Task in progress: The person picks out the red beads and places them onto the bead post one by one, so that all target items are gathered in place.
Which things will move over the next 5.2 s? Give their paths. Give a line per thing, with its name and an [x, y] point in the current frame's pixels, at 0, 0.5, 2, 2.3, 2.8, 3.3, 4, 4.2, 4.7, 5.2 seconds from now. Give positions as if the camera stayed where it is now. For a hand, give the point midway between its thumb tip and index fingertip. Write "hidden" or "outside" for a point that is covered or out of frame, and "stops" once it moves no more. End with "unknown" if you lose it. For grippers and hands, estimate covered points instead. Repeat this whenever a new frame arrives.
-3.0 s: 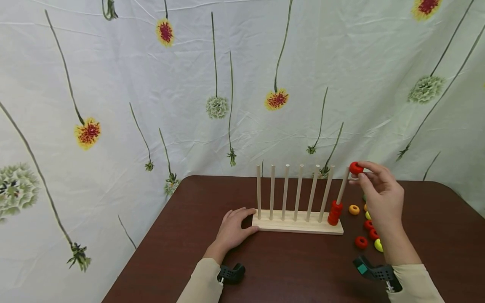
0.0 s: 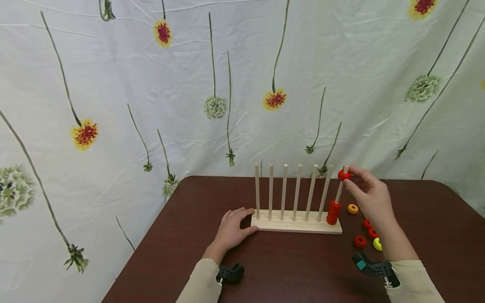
red bead: [344, 175] [343, 182] hidden hidden [336, 199] stops
right hand: [333, 174] [327, 179] [319, 185] [319, 185] [318, 186] [320, 187] [328, 195] [331, 199] [341, 210] [355, 217]

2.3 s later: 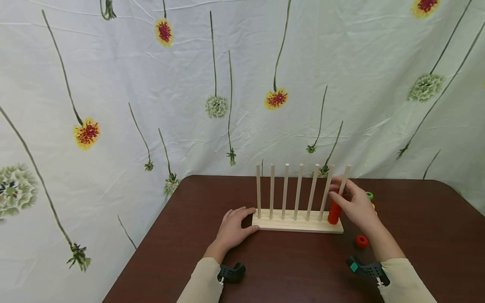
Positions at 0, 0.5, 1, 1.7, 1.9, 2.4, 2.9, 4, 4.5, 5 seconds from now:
right hand: [320, 185] [320, 186] [321, 186] [330, 194] [332, 199] [343, 210] [356, 216] [356, 223] [353, 223] [351, 223]

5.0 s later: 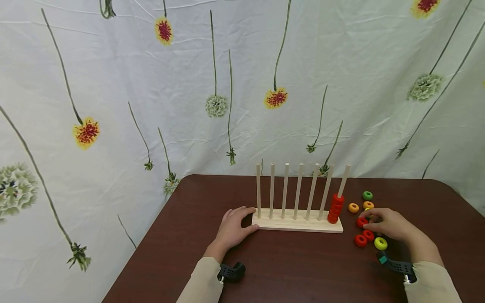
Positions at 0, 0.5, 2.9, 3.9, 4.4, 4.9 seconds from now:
red bead: [362, 222] [361, 221] [352, 209] [350, 193] [352, 184] [354, 175]
right hand: [350, 222] [350, 222] [339, 212] [336, 193] [340, 184] [343, 176]

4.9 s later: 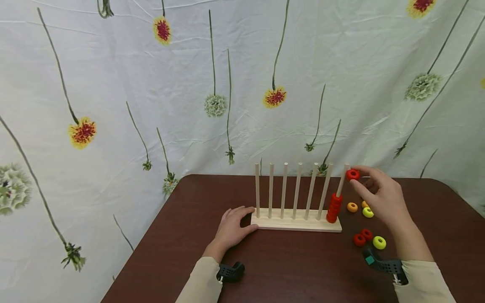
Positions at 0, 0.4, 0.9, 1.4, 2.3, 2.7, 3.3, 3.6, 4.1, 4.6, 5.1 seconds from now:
red bead: [352, 174] [352, 169] [349, 165] [348, 163] [345, 170] [343, 176] [341, 184] [339, 188] [338, 192] stops
right hand: [341, 175] [341, 169] [338, 165] [337, 162] [335, 168] [333, 173] [329, 184] [328, 187] [327, 192] [327, 193] [327, 205]

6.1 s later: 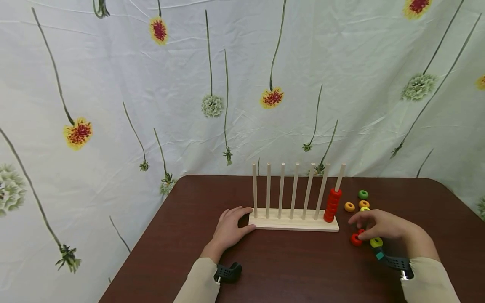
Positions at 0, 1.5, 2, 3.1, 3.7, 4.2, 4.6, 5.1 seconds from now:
red bead: [361, 232] [357, 224] [359, 223] [357, 213] [354, 208] [349, 202] [348, 200] [346, 198]
red bead: [356, 240] [347, 225] stops
right hand: [344, 231] [337, 226] [341, 226] [340, 218] [338, 210] [333, 204] [332, 201] [332, 199]

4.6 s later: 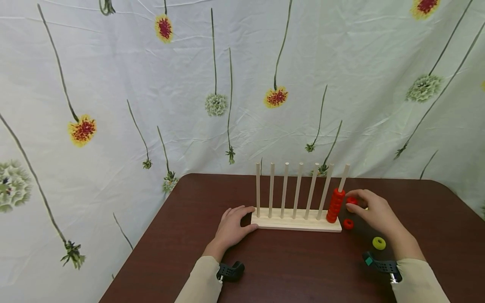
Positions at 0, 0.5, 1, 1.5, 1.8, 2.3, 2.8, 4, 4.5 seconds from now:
red bead: [352, 201] [350, 199] [350, 197] [349, 194] [350, 193] [351, 190] [350, 188] [355, 170] [354, 164]
right hand: [335, 202] [335, 199] [336, 196] [335, 193] [335, 192] [336, 189] [335, 187] [342, 170] [342, 163]

